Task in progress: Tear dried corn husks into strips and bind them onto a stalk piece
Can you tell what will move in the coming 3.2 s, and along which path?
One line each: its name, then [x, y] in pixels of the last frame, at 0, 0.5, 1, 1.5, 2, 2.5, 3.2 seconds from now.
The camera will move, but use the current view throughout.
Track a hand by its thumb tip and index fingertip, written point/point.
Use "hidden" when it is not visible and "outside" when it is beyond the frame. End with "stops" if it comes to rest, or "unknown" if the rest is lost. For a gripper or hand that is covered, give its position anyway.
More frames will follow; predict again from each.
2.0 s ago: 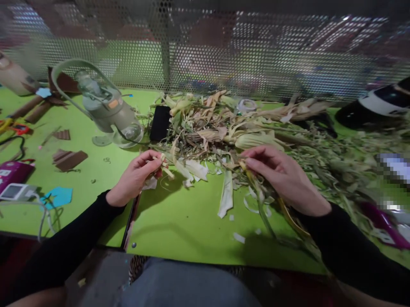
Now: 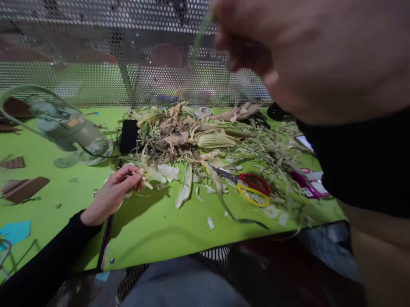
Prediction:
small pale corn stalk piece with husk ties: [145, 181] [134, 150] [169, 155] [172, 158] [179, 169] [173, 154] [167, 167]
thin green husk strip: [201, 36] [156, 132] [171, 148] [169, 155] [174, 152] [178, 150] [171, 168]
left hand: [146, 175]/[141, 175] [124, 139]/[122, 141] [166, 147]/[163, 152] [171, 156]/[170, 160] [171, 165]/[173, 165] [171, 160]/[174, 156] [168, 149]/[168, 160]
right hand: outside/[214, 34] [155, 119]/[165, 129] [168, 147]/[175, 148] [169, 155]/[168, 152] [175, 162]/[176, 163] [186, 156]/[190, 165] [173, 169]/[175, 168]

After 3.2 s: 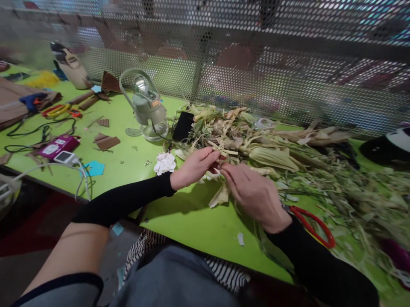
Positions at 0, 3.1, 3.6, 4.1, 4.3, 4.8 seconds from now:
small pale corn stalk piece with husk ties: [217, 167] [218, 154] [228, 173] [236, 188] [243, 204] [219, 150]
thin green husk strip: [221, 170] [230, 171] [235, 178] [239, 185] [240, 192] [229, 166]
left hand: [224, 151]/[220, 162] [216, 151]/[213, 161] [219, 174]/[219, 179] [223, 195]/[222, 195] [227, 204]/[226, 207] [215, 149]/[216, 158]
right hand: [225, 171]/[224, 171] [233, 178]/[231, 182] unknown

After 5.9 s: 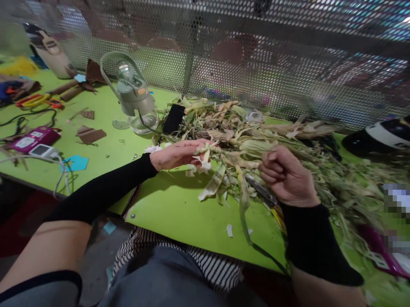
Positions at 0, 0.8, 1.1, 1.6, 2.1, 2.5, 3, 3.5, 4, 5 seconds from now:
small pale corn stalk piece with husk ties: [208, 153] [211, 148] [209, 146] [219, 161] [217, 167] [221, 173] [215, 166] [218, 170] [218, 176] [216, 188]
thin green husk strip: [236, 153] [208, 166] [208, 165] [217, 171] [218, 167] [220, 166] [215, 163] [219, 164] [217, 166] [220, 174]
left hand: [205, 147]/[208, 154] [210, 145]/[209, 156] [206, 145]/[204, 156] [211, 166]/[206, 170] [214, 167]/[208, 173] [212, 175]/[210, 177] [212, 164]/[209, 169] [210, 173]/[215, 170] [216, 175]/[210, 174] [217, 179]/[213, 172]
right hand: [269, 148]/[268, 161] [214, 164]/[210, 176] [214, 170]/[213, 175] [231, 166]/[223, 177] [216, 173]/[214, 171] [221, 162]/[222, 166] [216, 162]/[222, 170] [219, 161]/[223, 167] [216, 162]/[220, 167] [234, 158]/[226, 165]

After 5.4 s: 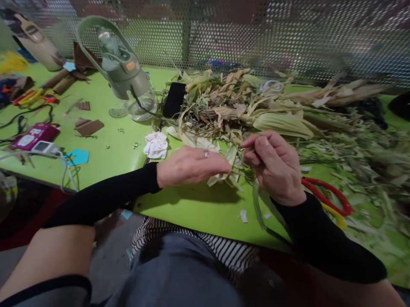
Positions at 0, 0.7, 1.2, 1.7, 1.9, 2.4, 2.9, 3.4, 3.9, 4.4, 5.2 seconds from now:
small pale corn stalk piece with husk ties: [233, 177] [209, 181] [207, 185] [212, 182] [212, 178] [217, 179] [215, 185] [216, 179] [212, 176] [218, 190] [211, 192]
thin green husk strip: [238, 159] [224, 164] [216, 167] [213, 176] [212, 169] [212, 171] [212, 174] [213, 173] [208, 168] [213, 171] [215, 174]
left hand: [216, 170]/[222, 174] [211, 184]/[206, 182] [210, 180]/[203, 176] [213, 175]/[203, 170] [212, 177]/[205, 168] [207, 174]/[210, 172] [205, 170]/[211, 171] [205, 172]/[211, 172] [202, 163]/[206, 162] [217, 172]/[204, 185] [217, 166]/[208, 181]
right hand: [253, 136]/[240, 147] [204, 171]/[216, 187] [220, 152]/[223, 154] [214, 176]/[214, 180] [211, 181]/[212, 180] [208, 179]/[212, 172] [208, 172]/[211, 176] [214, 170]/[214, 173] [214, 178]/[220, 184] [219, 172]/[225, 179] [213, 177]/[219, 182]

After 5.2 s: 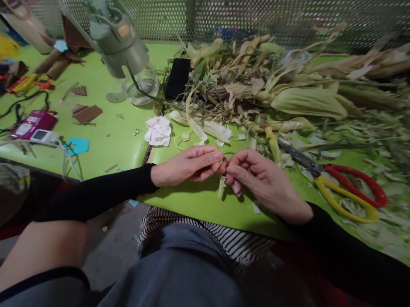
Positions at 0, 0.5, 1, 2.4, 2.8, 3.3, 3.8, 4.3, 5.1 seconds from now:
small pale corn stalk piece with husk ties: [223, 182] [221, 167] [231, 172] [228, 169] [227, 169] [225, 162] [229, 162] [261, 159] [281, 152]
thin green husk strip: [227, 161] [228, 163] [230, 165] [225, 165] [226, 162] [224, 158] [221, 152] [251, 148] [275, 141]
left hand: [231, 152]/[218, 170] [226, 151]/[220, 154] [232, 170]/[224, 161] [219, 164]/[223, 164] [222, 165]/[220, 163] [221, 158]/[220, 159] [208, 141]/[208, 147] [245, 152]/[246, 142] [272, 144]/[265, 129]
right hand: [226, 164]/[232, 170] [232, 163]/[232, 166] [233, 164]/[228, 170] [223, 161]/[228, 170] [226, 157]/[226, 165] [225, 158]/[226, 161] [235, 162]/[233, 165] [258, 140]/[261, 147] [287, 133]/[281, 132]

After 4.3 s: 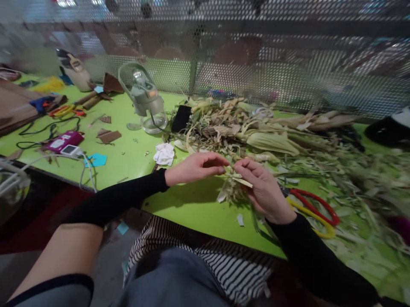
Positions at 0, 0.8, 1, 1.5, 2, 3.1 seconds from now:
small pale corn stalk piece with husk ties: [236, 177] [250, 174] [245, 166] [241, 167] [238, 175] [236, 172]
thin green husk strip: [230, 170] [245, 166] [244, 162] [242, 164] [240, 172] [237, 169]
left hand: [226, 172]/[227, 166] [243, 168]/[239, 158] [241, 163]/[235, 155] [238, 163]/[233, 167] [235, 166]/[223, 172] [236, 168]/[229, 169]
right hand: [232, 164]/[237, 170] [250, 161]/[249, 160] [252, 161]/[247, 162] [243, 165]/[242, 167] [246, 172]/[246, 182] [243, 170]/[245, 175]

